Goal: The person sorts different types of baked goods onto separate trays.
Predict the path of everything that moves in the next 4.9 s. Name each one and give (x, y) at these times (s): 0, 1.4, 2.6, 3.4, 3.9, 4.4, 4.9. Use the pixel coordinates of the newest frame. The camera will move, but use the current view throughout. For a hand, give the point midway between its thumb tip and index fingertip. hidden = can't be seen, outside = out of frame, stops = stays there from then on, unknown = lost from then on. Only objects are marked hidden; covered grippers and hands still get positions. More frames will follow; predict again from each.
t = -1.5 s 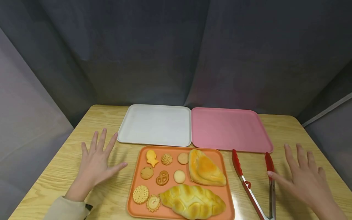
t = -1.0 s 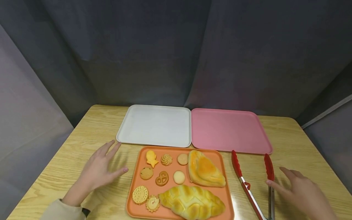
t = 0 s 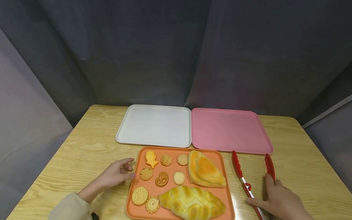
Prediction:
red-tipped metal tongs: (259, 188) hidden (261, 186) (239, 182) (233, 181) (234, 178) (235, 170)
triangular pastry: (204, 170) (204, 170) (204, 170) (204, 170) (204, 169) (205, 166) (206, 158)

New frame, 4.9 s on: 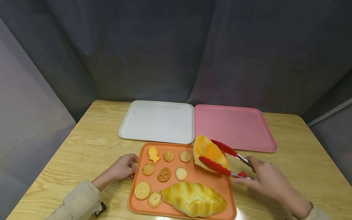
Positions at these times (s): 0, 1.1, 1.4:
red-tipped metal tongs: (238, 167) (220, 139) (213, 133)
triangular pastry: (208, 155) (195, 130) (187, 125)
right hand: (242, 170) (226, 144) (218, 138)

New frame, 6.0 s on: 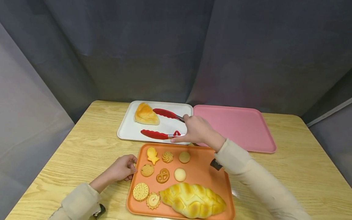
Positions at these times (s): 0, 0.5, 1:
red-tipped metal tongs: (177, 128) (186, 133) (197, 141)
right hand: (184, 132) (193, 139) (202, 146)

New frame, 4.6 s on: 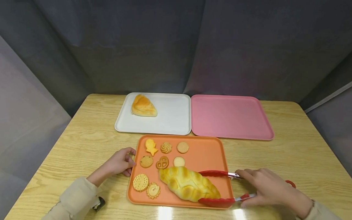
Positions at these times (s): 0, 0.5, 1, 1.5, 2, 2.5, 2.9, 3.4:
red-tipped metal tongs: (238, 186) (240, 184) (238, 176) (234, 161) (231, 148) (225, 137) (218, 129) (210, 121)
long braided bread: (189, 184) (190, 178) (189, 168) (186, 151) (186, 137) (182, 126) (178, 117) (175, 109)
right hand: (240, 187) (243, 184) (242, 176) (238, 162) (234, 149) (229, 140) (223, 133) (215, 125)

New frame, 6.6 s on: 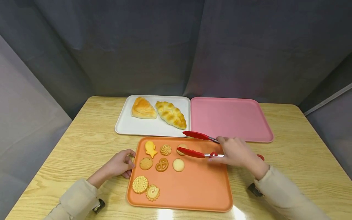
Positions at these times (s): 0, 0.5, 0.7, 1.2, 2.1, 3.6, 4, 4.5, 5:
red-tipped metal tongs: (212, 148) (210, 153) (210, 153) (211, 152) (220, 139) (222, 115) (220, 112) (218, 111) (225, 113)
plain round tan cookie: (182, 150) (182, 150) (182, 150) (183, 147) (192, 132) (200, 107) stops
right hand: (218, 152) (217, 156) (217, 157) (217, 155) (226, 144) (227, 119) (225, 117) (223, 115) (229, 117)

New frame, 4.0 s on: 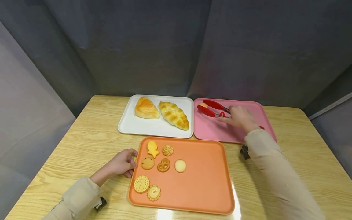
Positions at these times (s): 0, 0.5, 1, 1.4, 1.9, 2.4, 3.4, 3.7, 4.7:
red-tipped metal tongs: (223, 114) (221, 113) (228, 115) (232, 120) (234, 128) (234, 136) (225, 155) (222, 160) (211, 170)
right hand: (228, 119) (226, 117) (233, 119) (236, 126) (239, 133) (239, 142) (229, 156) (227, 163) (217, 174)

